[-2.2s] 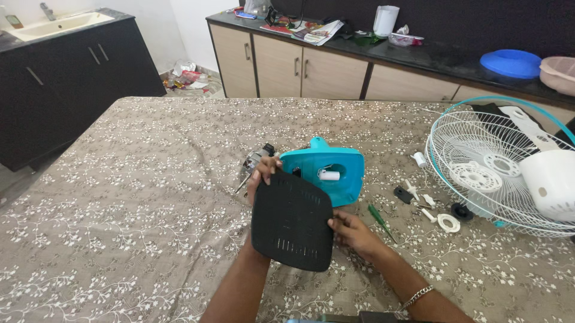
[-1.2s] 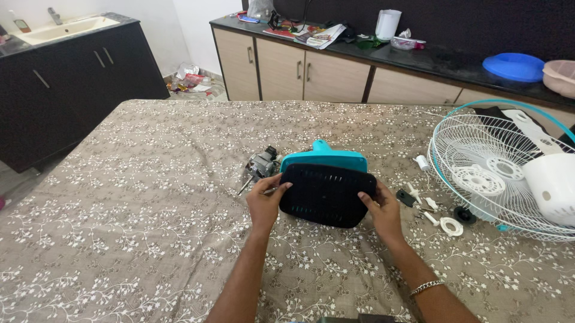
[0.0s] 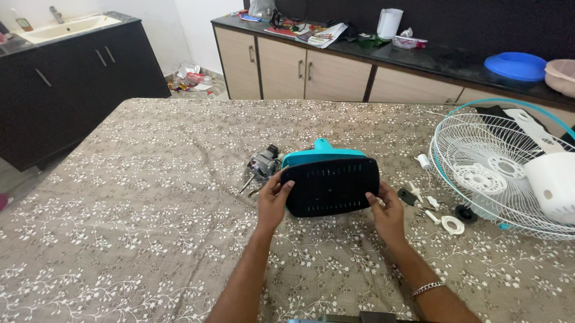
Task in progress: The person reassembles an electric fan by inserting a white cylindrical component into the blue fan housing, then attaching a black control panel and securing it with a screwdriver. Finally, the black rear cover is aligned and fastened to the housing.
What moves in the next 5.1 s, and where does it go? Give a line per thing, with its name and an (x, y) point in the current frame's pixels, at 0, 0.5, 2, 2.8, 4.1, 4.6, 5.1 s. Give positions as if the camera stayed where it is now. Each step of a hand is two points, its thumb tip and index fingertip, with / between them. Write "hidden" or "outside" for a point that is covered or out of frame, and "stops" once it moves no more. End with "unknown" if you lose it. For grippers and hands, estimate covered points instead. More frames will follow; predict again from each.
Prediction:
left hand: (292, 183)/(288, 167) (287, 204)/(279, 202) (285, 187)/(282, 173) (287, 186)/(275, 166) (297, 173)/(290, 171) (295, 165)/(291, 161) (304, 184)/(284, 168)
right hand: (369, 194)/(375, 179) (372, 193)/(372, 187) (362, 191)/(366, 180) (364, 191)/(366, 185) (367, 163)/(363, 158) (362, 170)/(361, 163) (344, 196)/(359, 170)

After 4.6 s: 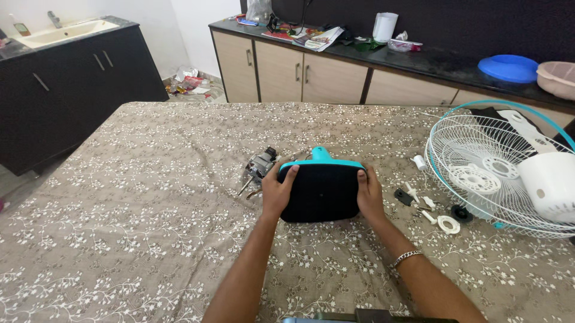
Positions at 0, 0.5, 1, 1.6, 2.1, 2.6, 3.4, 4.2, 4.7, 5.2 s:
black plastic base cover: (322, 193) (323, 191) (322, 193) (317, 194) (329, 197) stops
blue fan base housing: (322, 161) (322, 159) (322, 162) (316, 162) (340, 163) (341, 163) (296, 165) (285, 167) stops
left hand: (295, 167)/(290, 163) (304, 186)/(284, 169) (298, 225)/(287, 201) (290, 191)/(275, 166) (345, 184)/(332, 151) (349, 179)/(329, 163) (358, 182)/(368, 161) (353, 175)/(356, 163) (351, 178)/(355, 163) (354, 177)/(361, 163)
right hand: (361, 171)/(360, 165) (343, 197)/(358, 172) (347, 218)/(353, 185) (362, 196)/(362, 179) (394, 208)/(395, 204) (401, 210)/(400, 203) (400, 192)/(402, 182) (367, 173)/(365, 172) (364, 175)/(361, 172) (362, 173)/(362, 173)

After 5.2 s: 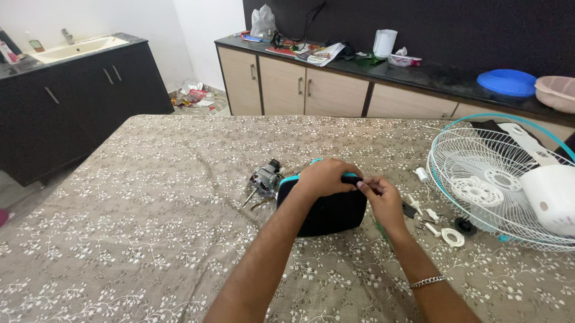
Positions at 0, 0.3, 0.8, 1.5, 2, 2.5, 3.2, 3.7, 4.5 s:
green screwdriver: (381, 231) (381, 231) (381, 231) (384, 215) (391, 198) (375, 196) (373, 202) (374, 193) (367, 192)
right hand: (362, 185)/(362, 185) (363, 185)/(365, 191) (372, 195)/(379, 207) (380, 221)/(381, 216) (394, 202)/(399, 195) (368, 199)/(379, 193) (365, 201)/(372, 197) stops

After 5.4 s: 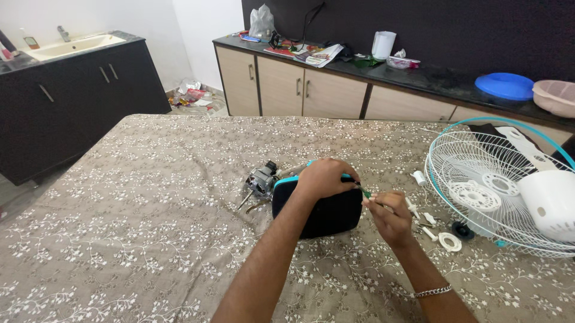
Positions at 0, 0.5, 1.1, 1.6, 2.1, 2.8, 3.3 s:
green screwdriver: (367, 195) (364, 197) (364, 195) (370, 202) (380, 195) (379, 201) (369, 196)
right hand: (365, 204)/(368, 202) (361, 209)/(361, 206) (364, 210)/(362, 202) (366, 206)/(368, 195) (376, 203)/(376, 198) (370, 203)/(379, 197) (373, 205)/(367, 203)

